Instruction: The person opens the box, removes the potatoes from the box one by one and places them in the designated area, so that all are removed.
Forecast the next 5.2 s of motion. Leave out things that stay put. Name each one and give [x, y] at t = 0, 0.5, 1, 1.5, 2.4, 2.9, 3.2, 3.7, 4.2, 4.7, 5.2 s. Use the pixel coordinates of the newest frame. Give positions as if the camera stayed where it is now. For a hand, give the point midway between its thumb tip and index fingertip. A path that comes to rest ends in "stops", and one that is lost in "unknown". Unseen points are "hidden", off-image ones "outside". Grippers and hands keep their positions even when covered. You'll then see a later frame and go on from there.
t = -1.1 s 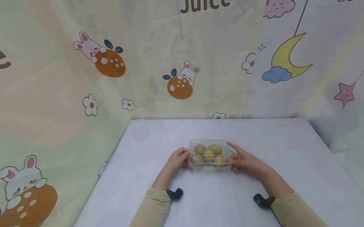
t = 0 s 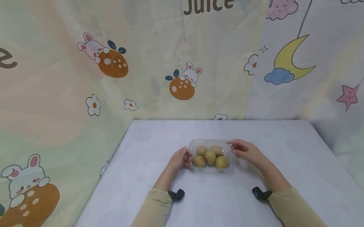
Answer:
clear plastic clamshell box: [210, 155] [211, 152] [210, 150] [211, 148] [210, 146] [210, 146] [210, 148] stops
right hand: [231, 148] [231, 139] [229, 135] [231, 129] [229, 127] [228, 129] [228, 130] [227, 135] [227, 135] [228, 133] [215, 147]

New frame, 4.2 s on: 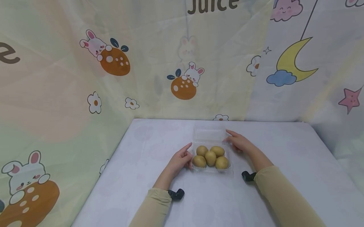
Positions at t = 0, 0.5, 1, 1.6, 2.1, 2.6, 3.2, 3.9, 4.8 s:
small yellow potato: [210, 158] [210, 158] [210, 158] [210, 158] [210, 158] [210, 158] [211, 159] [213, 152] [236, 145]
right hand: [228, 136] [229, 133] [217, 148] [212, 155] [212, 156] [211, 157] [211, 158] [216, 150] [240, 145]

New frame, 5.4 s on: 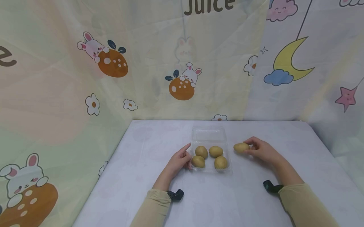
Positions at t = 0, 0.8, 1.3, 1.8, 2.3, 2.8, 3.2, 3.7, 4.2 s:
right hand: [246, 148] [246, 149] [245, 149] [240, 143] [225, 146] [219, 149] [216, 151] stops

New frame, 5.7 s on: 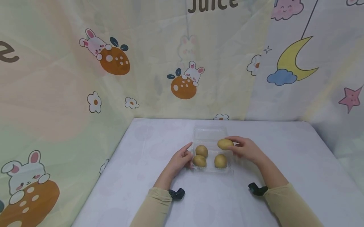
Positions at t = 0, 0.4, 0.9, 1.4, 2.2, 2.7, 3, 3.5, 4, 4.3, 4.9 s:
small yellow potato: [225, 144] [237, 141] [256, 141] [259, 146] stops
right hand: [228, 144] [240, 141] [260, 141] [262, 145] [260, 147] [261, 147] [261, 146] [261, 141] [242, 145] [229, 151] [222, 157]

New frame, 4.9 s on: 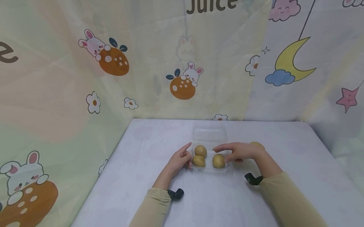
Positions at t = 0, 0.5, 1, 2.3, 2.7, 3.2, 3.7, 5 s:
small yellow potato: [218, 161] [219, 161] [218, 160] [233, 151] [244, 155] [248, 160] stops
right hand: [220, 157] [220, 160] [219, 161] [232, 151] [243, 155] [249, 159] [249, 159] [248, 153]

